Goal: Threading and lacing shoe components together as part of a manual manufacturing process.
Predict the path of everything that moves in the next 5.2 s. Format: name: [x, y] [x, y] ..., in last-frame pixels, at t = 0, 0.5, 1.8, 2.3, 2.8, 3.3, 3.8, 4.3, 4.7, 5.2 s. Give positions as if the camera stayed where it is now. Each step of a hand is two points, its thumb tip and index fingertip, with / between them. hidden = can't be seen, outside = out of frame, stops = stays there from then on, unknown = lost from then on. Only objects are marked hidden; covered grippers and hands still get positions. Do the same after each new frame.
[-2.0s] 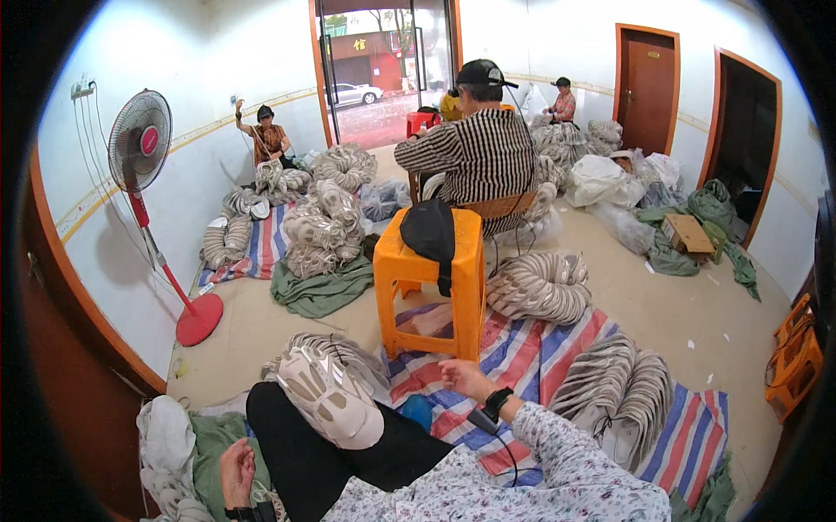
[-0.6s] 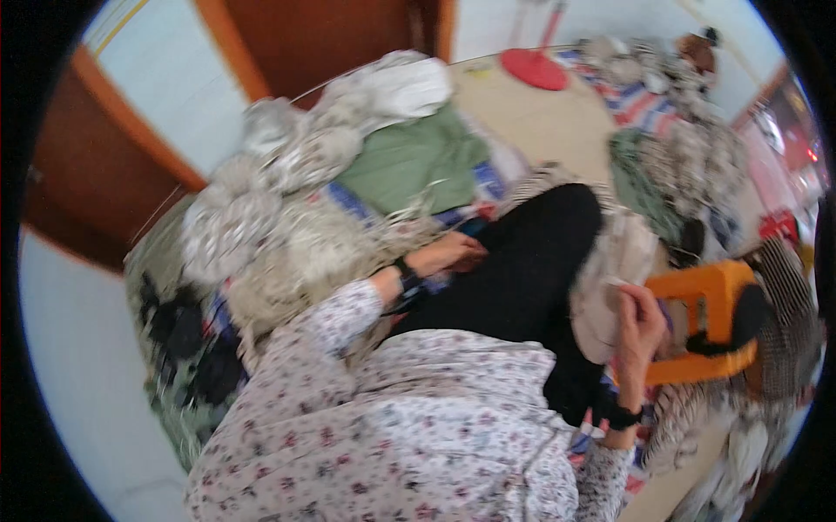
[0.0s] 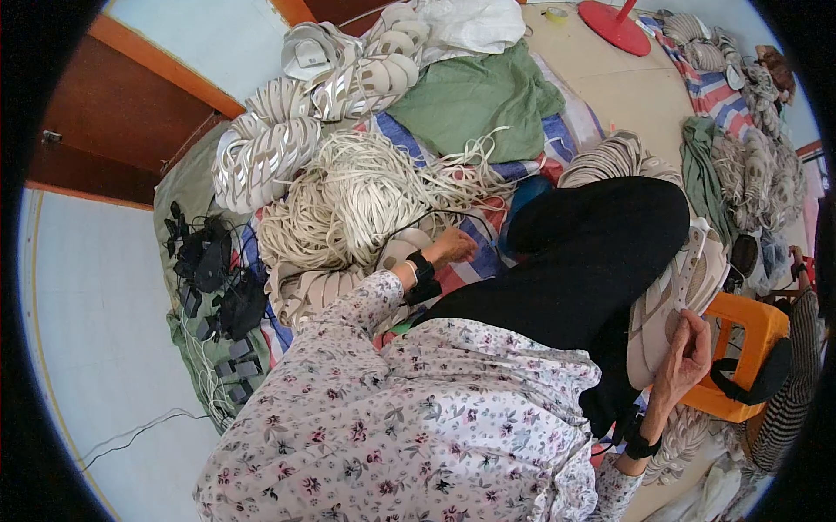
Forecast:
cream flat shoelace: hidden hidden [584, 283] [696, 362] [708, 379] [637, 268] [623, 283] [661, 322] [647, 365] [656, 360]
left hand: [473, 245]/[478, 248] [450, 174]/[449, 175] [697, 389]/[684, 386] [806, 317]/[812, 334] outside [377, 17]/[384, 12] [422, 42]/[417, 62] [681, 302]/[672, 298] [698, 340]/[687, 335] [641, 324]/[619, 326]
right hand: [686, 322]/[684, 316] [685, 330]/[684, 323] [708, 381]/[696, 341] [675, 341]/[665, 340] [746, 404]/[739, 403] [695, 455]/[699, 449] [662, 446]/[672, 435] [687, 334]/[670, 337] [681, 344]/[648, 336] [689, 379]/[670, 370]

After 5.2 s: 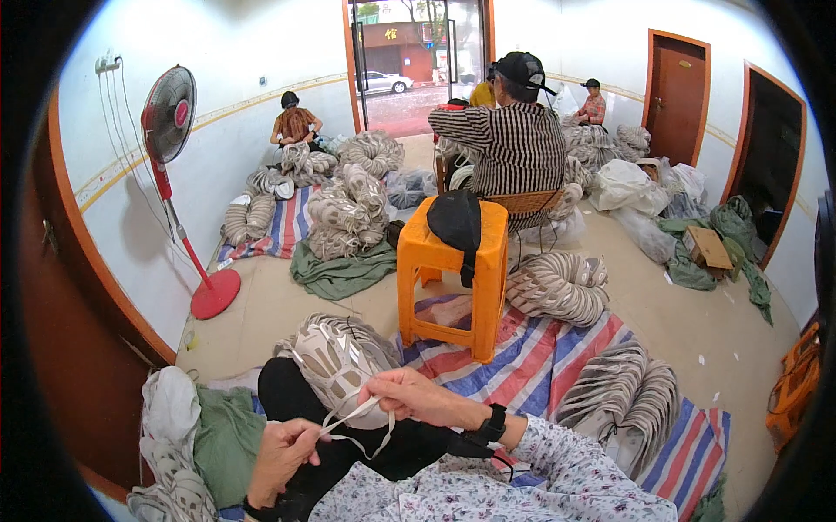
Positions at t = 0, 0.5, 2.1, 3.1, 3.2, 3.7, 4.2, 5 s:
cream flat shoelace: [350, 418] [340, 399] [362, 442] [363, 452] stops
left hand: [315, 432]/[318, 446] [182, 429]/[191, 436] [270, 411]/[279, 415] [300, 399]/[311, 406] unknown
right hand: [372, 383]/[363, 402] [444, 342]/[438, 361] [395, 346]/[396, 353] [351, 362]/[354, 361] [350, 361]/[354, 360] [342, 367]/[343, 366] [344, 364]/[342, 363] [334, 365]/[330, 363]

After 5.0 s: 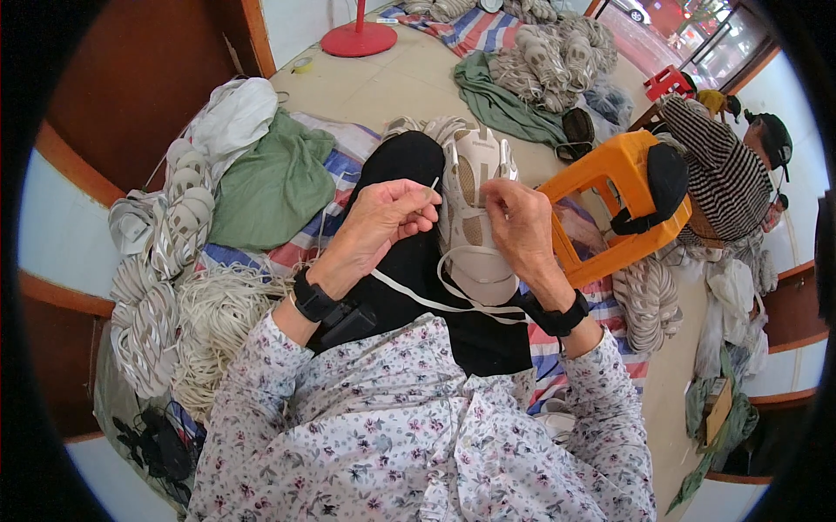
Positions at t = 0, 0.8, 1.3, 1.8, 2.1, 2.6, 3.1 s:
cream flat shoelace: [455, 309] [459, 317] [457, 311] [464, 311] [473, 313] stops
left hand: [427, 190]/[436, 202] [435, 186]/[446, 190] [440, 173]/[451, 176] [462, 151]/[478, 162] [485, 154]/[497, 169] [496, 160]/[503, 179] [505, 174]/[504, 197]
right hand: [494, 198]/[491, 192] [478, 201]/[470, 196] [479, 205]/[472, 196] [480, 136]/[484, 131] [501, 140]/[504, 133] [518, 160]/[492, 148] [521, 150]/[506, 153]

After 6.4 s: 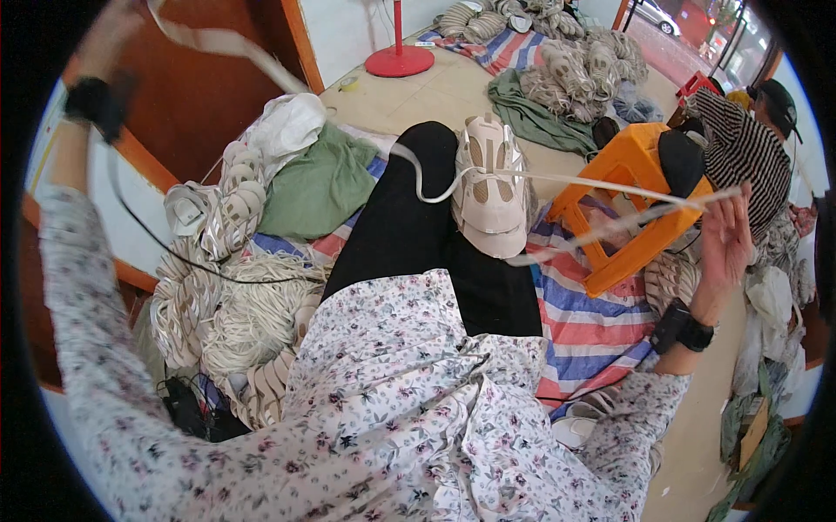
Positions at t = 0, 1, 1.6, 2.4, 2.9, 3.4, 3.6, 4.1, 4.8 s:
cream flat shoelace: [503, 172] [499, 196] [489, 187] [484, 188] [472, 210] [474, 211] [479, 208] [455, 199] [463, 219]
right hand: [742, 215]/[742, 184] [699, 393]/[698, 383] [525, 194]/[521, 188] [520, 184]/[518, 186] [490, 183]/[495, 180] [495, 188]/[502, 188] [494, 188]/[500, 187] [476, 173]/[480, 168] [487, 193]/[491, 188]

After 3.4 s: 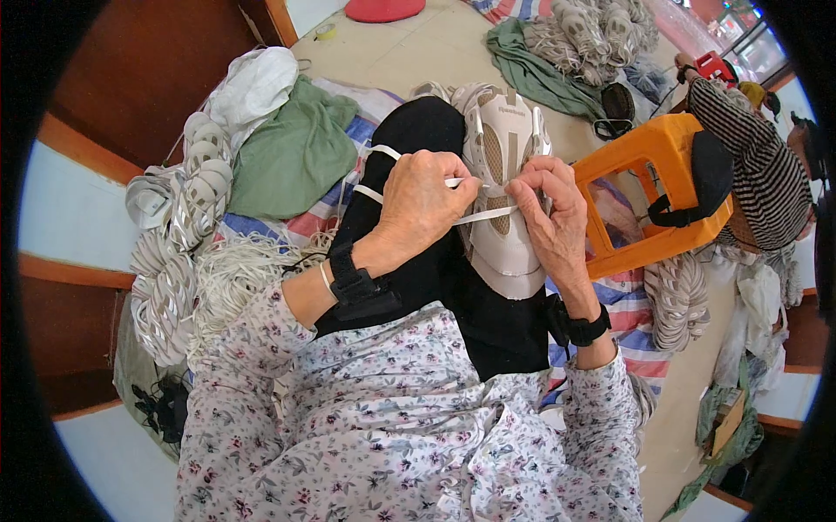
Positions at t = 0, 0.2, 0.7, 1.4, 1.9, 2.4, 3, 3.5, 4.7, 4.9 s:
cream flat shoelace: [483, 215] [489, 212] [460, 203] [470, 227] [456, 240] [481, 244] [504, 228] [502, 204] [514, 221] [510, 221]
beige mesh shoe upper: [504, 200] [506, 198] [515, 202] [520, 200] [519, 202] [520, 201] [522, 202] [516, 208] stops
left hand: [471, 180]/[460, 183] [475, 182]/[464, 184] [482, 194]/[469, 195] [482, 188]/[491, 169] [468, 218]/[468, 194] [482, 214]/[479, 186] [504, 208]/[497, 194] [520, 114]/[515, 124] [507, 128]/[495, 153] [513, 134]/[500, 159]
right hand: [513, 190]/[519, 188] [511, 189]/[518, 187] [490, 171]/[496, 165] [500, 193]/[505, 186] [482, 201]/[483, 195] [500, 200]/[501, 197] [554, 114]/[559, 118] [543, 187]/[541, 186] [564, 205]/[570, 210] [558, 195]/[558, 201]

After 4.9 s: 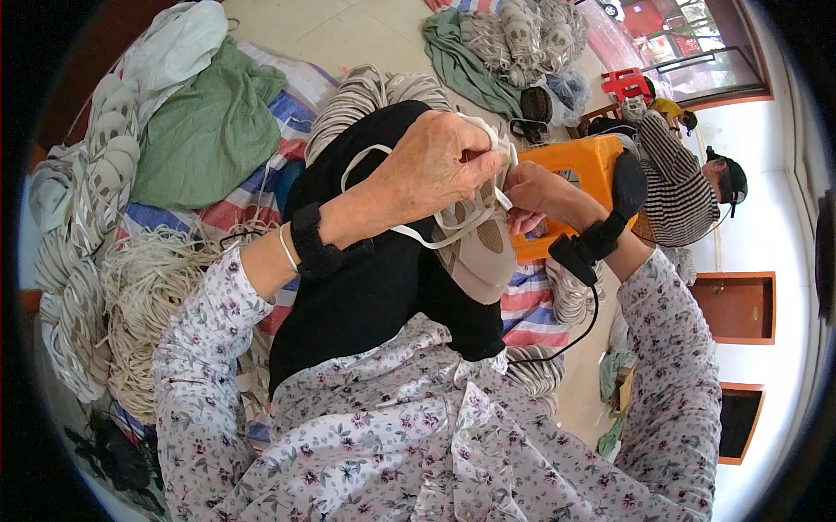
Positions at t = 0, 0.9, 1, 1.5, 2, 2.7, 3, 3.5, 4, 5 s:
cream flat shoelace: [470, 226] [471, 213] [480, 209] [524, 208] [516, 214] [512, 209] [511, 211] [502, 214] [501, 213] [421, 186]
left hand: [509, 158]/[485, 175] [514, 181]/[492, 172] [522, 178]/[506, 168] [514, 202]/[500, 203] [508, 205]/[490, 216] [518, 191]/[493, 202] [522, 186]/[497, 205] [533, 177]/[523, 164] [536, 175]/[523, 191] unknown
right hand: [506, 201]/[503, 206] [558, 120]/[543, 128] [551, 135]/[538, 144] [575, 154]/[555, 155] [574, 156]/[552, 158] [566, 151]/[547, 153] [563, 153]/[541, 151] [570, 154]/[552, 151] [564, 157]/[545, 153] [467, 270]/[478, 267]

